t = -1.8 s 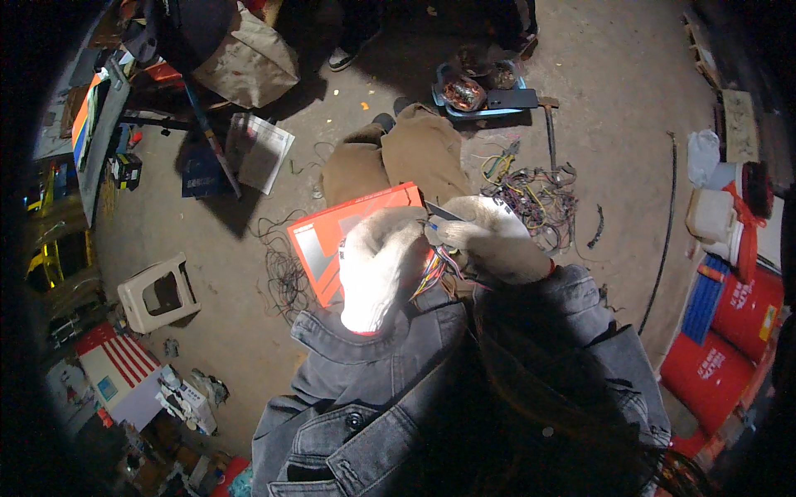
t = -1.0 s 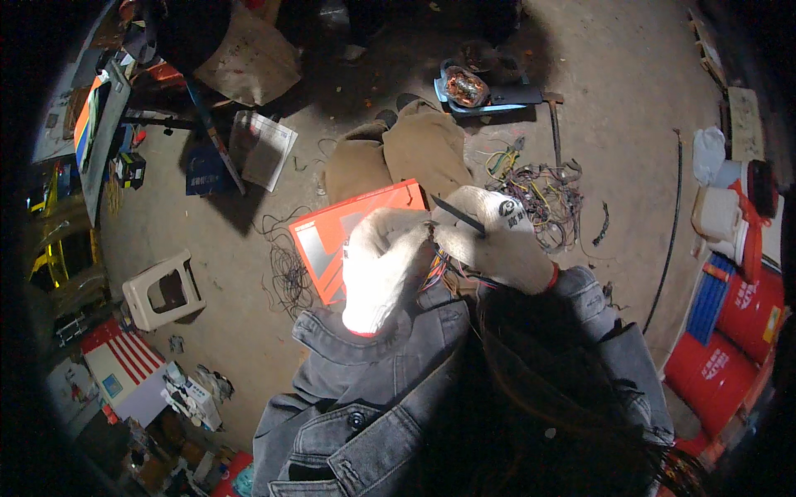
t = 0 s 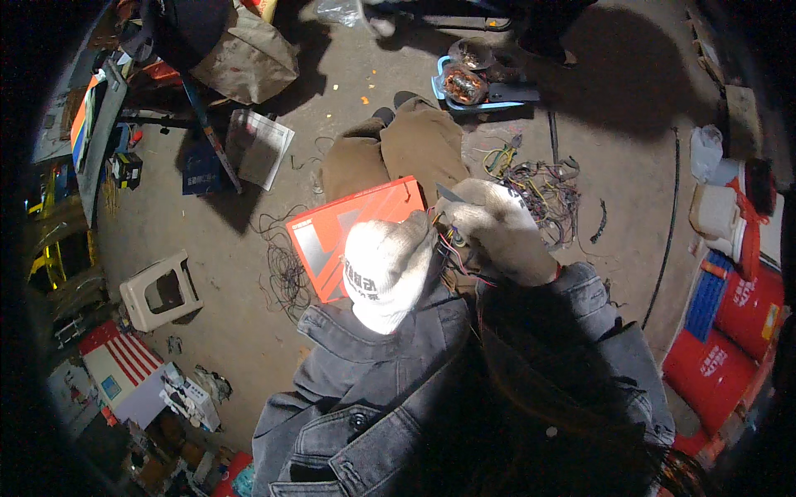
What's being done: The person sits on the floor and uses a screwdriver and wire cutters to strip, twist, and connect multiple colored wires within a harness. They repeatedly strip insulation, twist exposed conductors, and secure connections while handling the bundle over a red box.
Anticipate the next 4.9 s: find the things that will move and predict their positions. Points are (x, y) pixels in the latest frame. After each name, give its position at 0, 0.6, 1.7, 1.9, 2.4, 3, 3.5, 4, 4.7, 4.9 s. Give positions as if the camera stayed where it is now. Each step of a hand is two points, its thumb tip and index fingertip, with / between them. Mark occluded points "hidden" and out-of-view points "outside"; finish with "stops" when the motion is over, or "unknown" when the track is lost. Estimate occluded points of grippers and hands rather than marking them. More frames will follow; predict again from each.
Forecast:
multicolored wire harness: (449, 251) (447, 246) (447, 250) (445, 249) (448, 261) (447, 238) (437, 251) (430, 262) stops
slim metal utility blade: (451, 195) (468, 196) (457, 200) (459, 200) (448, 205) (496, 165) (451, 205) (434, 217) (439, 217) (445, 215)
left hand: (425, 235)/(424, 228) (421, 226)/(416, 230) (422, 234)/(414, 225) (418, 231)/(408, 226) (426, 232)/(416, 223) (405, 227)/(395, 218) (405, 226)/(401, 211) (398, 226)/(402, 215) (407, 231)/(413, 224) (406, 229)/(410, 216)
right hand: (454, 239)/(442, 218) (457, 212)/(454, 197) (455, 220)/(451, 204) (454, 227)/(449, 204) (447, 229)/(437, 208) (488, 171)/(483, 165) (449, 226)/(449, 222) (440, 248)/(427, 231) (436, 240)/(425, 233) (439, 237)/(430, 230)

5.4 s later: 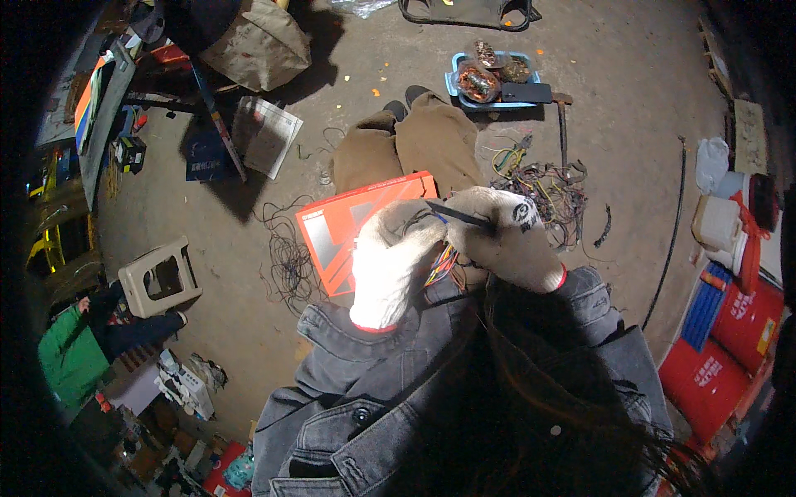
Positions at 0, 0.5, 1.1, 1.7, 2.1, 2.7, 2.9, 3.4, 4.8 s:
multicolored wire harness: (445, 262) (446, 261) (446, 261) (444, 261) (452, 239) (451, 232) (452, 234) (453, 252) (458, 240)
slim metal utility blade: (458, 214) (462, 211) (462, 211) (471, 206) (497, 169) (482, 168) (479, 176) (488, 188) (510, 156)
left hand: (434, 225)/(431, 209) (433, 228)/(431, 212) (433, 224)/(431, 212) (418, 227)/(410, 205) (431, 231)/(415, 190) (439, 238)/(427, 203) (439, 239)/(429, 206) (416, 224)/(440, 227) (350, 207)/(361, 196)
right hand: (457, 229)/(450, 220) (453, 229)/(451, 225) (457, 228)/(454, 226) (448, 238)/(441, 232) (476, 195)/(469, 187) (461, 193)/(449, 195) (460, 205)/(446, 197) (452, 213)/(453, 188) (492, 185)/(480, 173)

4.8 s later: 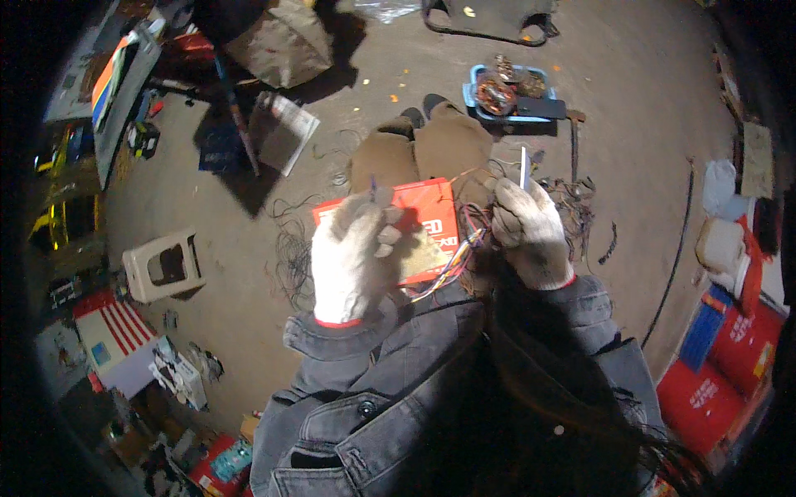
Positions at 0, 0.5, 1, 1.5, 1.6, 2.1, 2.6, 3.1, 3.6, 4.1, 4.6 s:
multicolored wire harness: (470, 246) (478, 237) (450, 258) (469, 248) (465, 249) (457, 256) (453, 260) (448, 269) (433, 280) (436, 277) (439, 276)
slim metal utility blade: (525, 168) (512, 167) (492, 187) (513, 195) (507, 197) (492, 199) (482, 199) (460, 209) (443, 258) (440, 225) (426, 232)
left hand: (369, 207)/(380, 197) (271, 265)/(263, 268) (443, 234)/(445, 212) (348, 214)/(355, 200) (348, 215)/(353, 201) (355, 217)/(353, 206) (360, 230)/(361, 213) (398, 248)/(402, 237) (390, 247)/(395, 227) (390, 246)/(391, 228) (397, 243)/(395, 230)
right hand: (506, 195)/(495, 182) (489, 187)/(482, 175) (462, 220)/(456, 194) (497, 208)/(487, 204) (491, 213)/(479, 210) (477, 214)/(464, 209) (462, 218)/(451, 212) (451, 245)/(435, 219) (445, 263)/(429, 223) (442, 255)/(434, 238) (439, 258)/(427, 234)

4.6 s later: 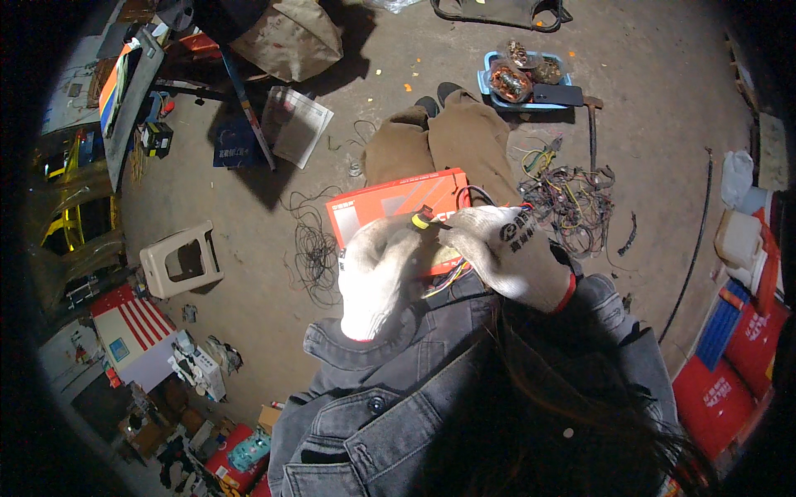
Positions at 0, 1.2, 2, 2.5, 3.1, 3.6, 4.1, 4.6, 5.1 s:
multicolored wire harness: (454, 270) (460, 265) (483, 214) (464, 258) (460, 266) (477, 212) (477, 208) stops
slim metal utility blade: (440, 224) (446, 227) (454, 213) (458, 216) (439, 214) (434, 218) (443, 209) stops
left hand: (410, 236)/(409, 223) (425, 238)/(423, 221) (439, 228)/(430, 216) (434, 228)/(436, 205) (419, 219)/(422, 201) (417, 217)/(418, 197) (415, 214)/(417, 193) (434, 217)/(438, 195) (428, 218)/(436, 208)
right hand: (454, 251)/(442, 227) (452, 266)/(453, 236) (451, 259)/(445, 245) (458, 265)/(456, 229) (453, 253)/(443, 223) (444, 239)/(435, 233) (446, 243)/(439, 218) (457, 241)/(456, 213) (449, 241)/(451, 213)

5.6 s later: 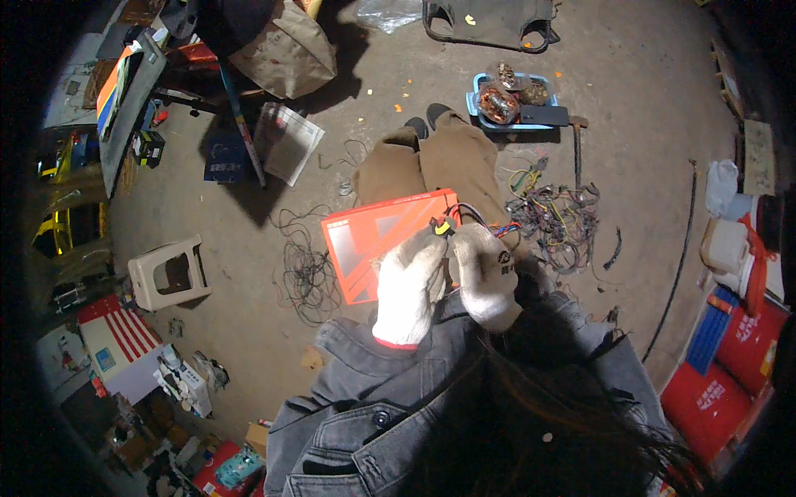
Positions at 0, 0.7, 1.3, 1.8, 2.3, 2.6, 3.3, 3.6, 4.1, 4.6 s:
multicolored wire harness: (474, 222) (477, 222) (477, 225) (470, 260) (457, 280) (455, 277) (469, 272) (467, 280) (462, 279) (460, 282)
slim metal utility blade: (449, 232) (451, 233) (444, 243) (502, 178) (469, 230) (465, 233) (501, 218) (479, 233) (443, 247) (438, 245)
left hand: (436, 248)/(442, 236) (433, 238)/(439, 222) (430, 238)/(438, 224) (415, 253)/(430, 237) (414, 247)/(424, 222) (420, 246)/(426, 218) (447, 264)/(434, 233) (447, 260)/(433, 238) (443, 256)/(426, 236) (436, 257)/(422, 237)
right hand: (458, 253)/(461, 233) (454, 257)/(458, 246) (447, 271)/(453, 249) (501, 202)/(490, 184) (450, 262)/(432, 240) (451, 263)/(438, 236) (475, 227)/(474, 208) (460, 247)/(453, 231) (461, 263)/(451, 249) (456, 270)/(446, 252)

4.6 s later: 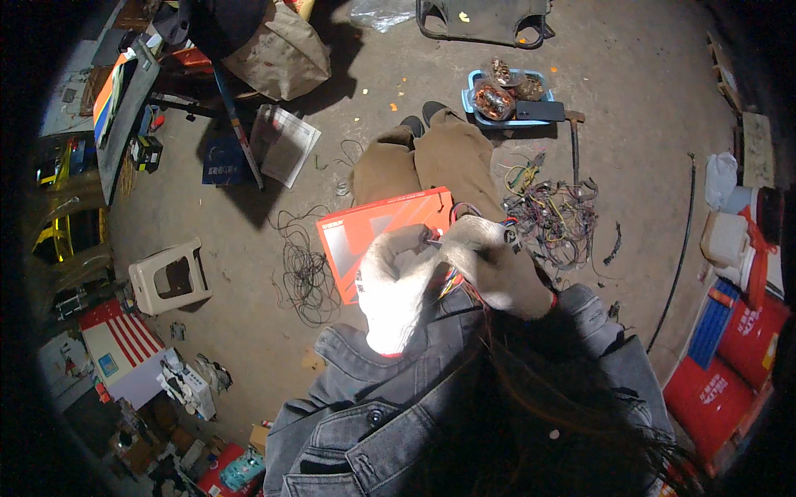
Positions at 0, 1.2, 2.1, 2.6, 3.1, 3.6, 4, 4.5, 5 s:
multicolored wire harness: (456, 281) (458, 270) (463, 273) (466, 279) (467, 280) (474, 257) (474, 275) stops
slim metal utility blade: (434, 244) (454, 221) (463, 209) (440, 245) (439, 242) (476, 194) (463, 231) (460, 240) (449, 218)
left hand: (432, 256)/(417, 236) (425, 247)/(430, 239) (427, 250)/(439, 254) (421, 254)/(430, 266) (423, 246)/(421, 278) (435, 256)/(443, 249) (451, 284)/(441, 253) (446, 282)/(438, 254) (452, 274)/(441, 251)
right hand: (452, 268)/(441, 251) (460, 251)/(454, 224) (467, 230)/(457, 217) (459, 253)/(457, 253) (464, 260)/(461, 251) (482, 205)/(478, 198) (471, 242)/(465, 234) (468, 252)/(460, 241) (454, 250)/(446, 232)

